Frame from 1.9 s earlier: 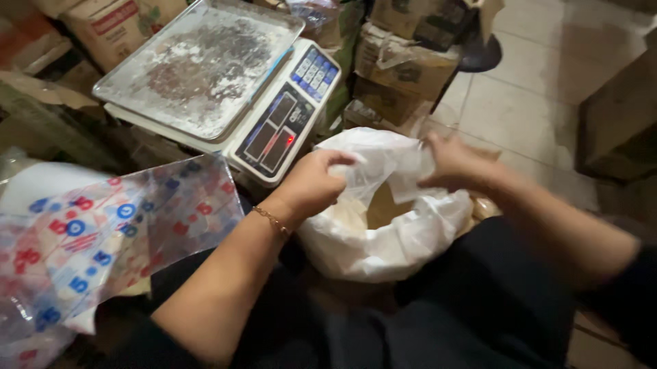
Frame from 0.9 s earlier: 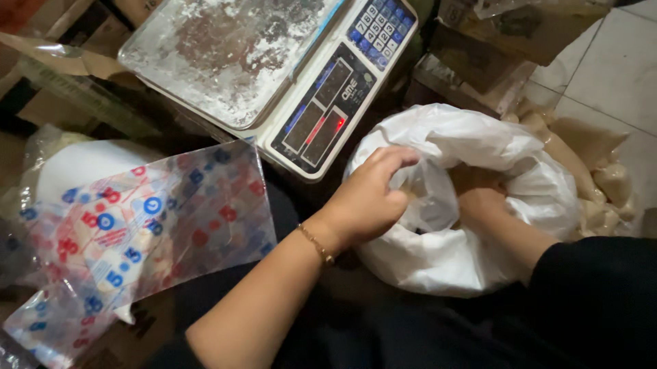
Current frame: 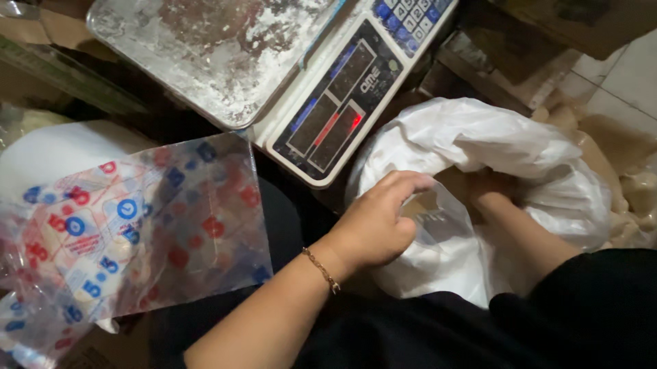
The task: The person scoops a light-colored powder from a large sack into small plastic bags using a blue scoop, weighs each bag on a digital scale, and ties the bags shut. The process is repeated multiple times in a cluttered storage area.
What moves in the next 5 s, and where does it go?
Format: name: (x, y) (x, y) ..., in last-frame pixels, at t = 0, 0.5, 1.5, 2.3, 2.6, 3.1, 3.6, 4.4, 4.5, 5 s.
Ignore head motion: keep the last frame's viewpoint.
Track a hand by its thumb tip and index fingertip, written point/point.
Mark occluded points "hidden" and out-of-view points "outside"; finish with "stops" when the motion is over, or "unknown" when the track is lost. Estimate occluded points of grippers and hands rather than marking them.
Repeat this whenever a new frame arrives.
translucent plastic scoop: hidden hidden (468, 192) (547, 229) (532, 221) (519, 241) (575, 202) hidden hidden hidden
small clear plastic bag of powder: (436, 220) (438, 213) (437, 240) (442, 247) (438, 247) (432, 248) (434, 225) (437, 251) (438, 249) (434, 224)
left hand: (406, 219)/(431, 183) (408, 218)/(434, 183) (412, 229)/(438, 196) (456, 222)/(466, 177) (452, 223)/(458, 172) (442, 227)/(448, 178) (411, 221)/(421, 176) (410, 262)/(442, 239) (409, 260)/(441, 235) (410, 240)/(438, 211)
right hand: (468, 186)/(484, 179) (455, 177)/(472, 172) (515, 186)/(473, 180) (651, 205)/(599, 210) (618, 188)/(584, 185) (537, 189)/(555, 156) (619, 182)/outside (456, 188)/(475, 168) (456, 188)/(474, 172) (448, 191)/(459, 182)

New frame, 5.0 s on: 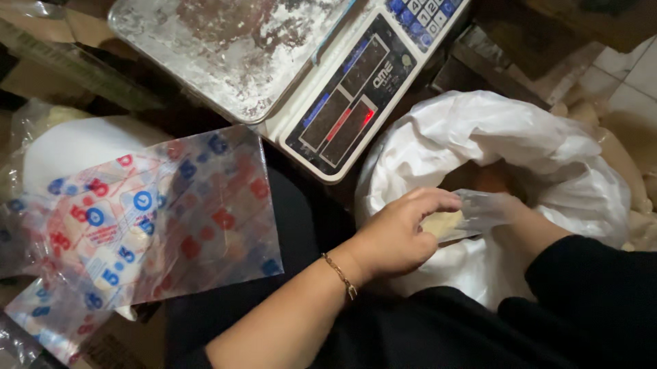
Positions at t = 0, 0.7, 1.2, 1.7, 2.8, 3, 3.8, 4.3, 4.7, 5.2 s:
translucent plastic scoop: hidden (488, 186) (535, 206) (525, 254) (491, 219) hidden hidden hidden hidden hidden
small clear plastic bag of powder: (454, 218) (450, 217) (447, 217) (440, 226) (443, 220) (451, 223) (534, 202) (652, 210) outside (636, 219)
left hand: (427, 234)/(457, 205) (426, 221)/(444, 187) (424, 197)/(443, 167) (429, 200)/(446, 167) (432, 200)/(446, 172) (426, 207)/(446, 182) (427, 153)/(448, 166) (456, 158)/(488, 189) (522, 96)/(614, 91) (421, 111)/(525, 125)
right hand: (463, 189)/(473, 181) (500, 169)/(482, 163) (617, 195)/(582, 190) (602, 176)/(575, 165) (471, 230)/(499, 184) (447, 255)/(464, 209) outside unknown

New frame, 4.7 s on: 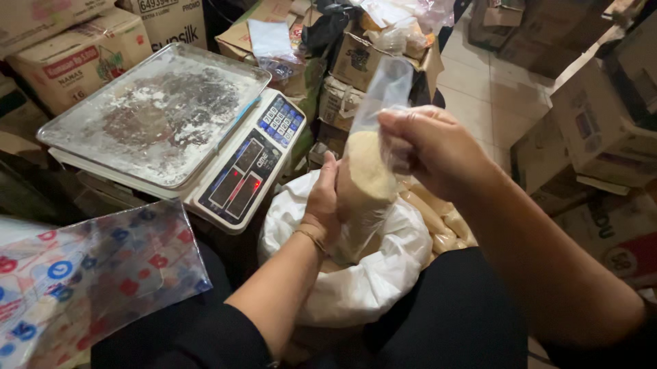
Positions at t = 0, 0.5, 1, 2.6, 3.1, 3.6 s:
small clear plastic bag of powder: (368, 172) (347, 162) (358, 182) (137, 103) (164, 112) (140, 117)
left hand: (328, 156)/(363, 154) (289, 173)/(340, 175) (323, 143)/(333, 134) (93, 77)/(90, 87) (114, 85)/(102, 83) (188, 109)/(165, 83)
right hand: (389, 118)/(399, 138) (400, 95)/(408, 123) (395, 87)/(403, 107) (202, 65)/(216, 89) (243, 103)/(238, 114) (331, 220)/(335, 228)

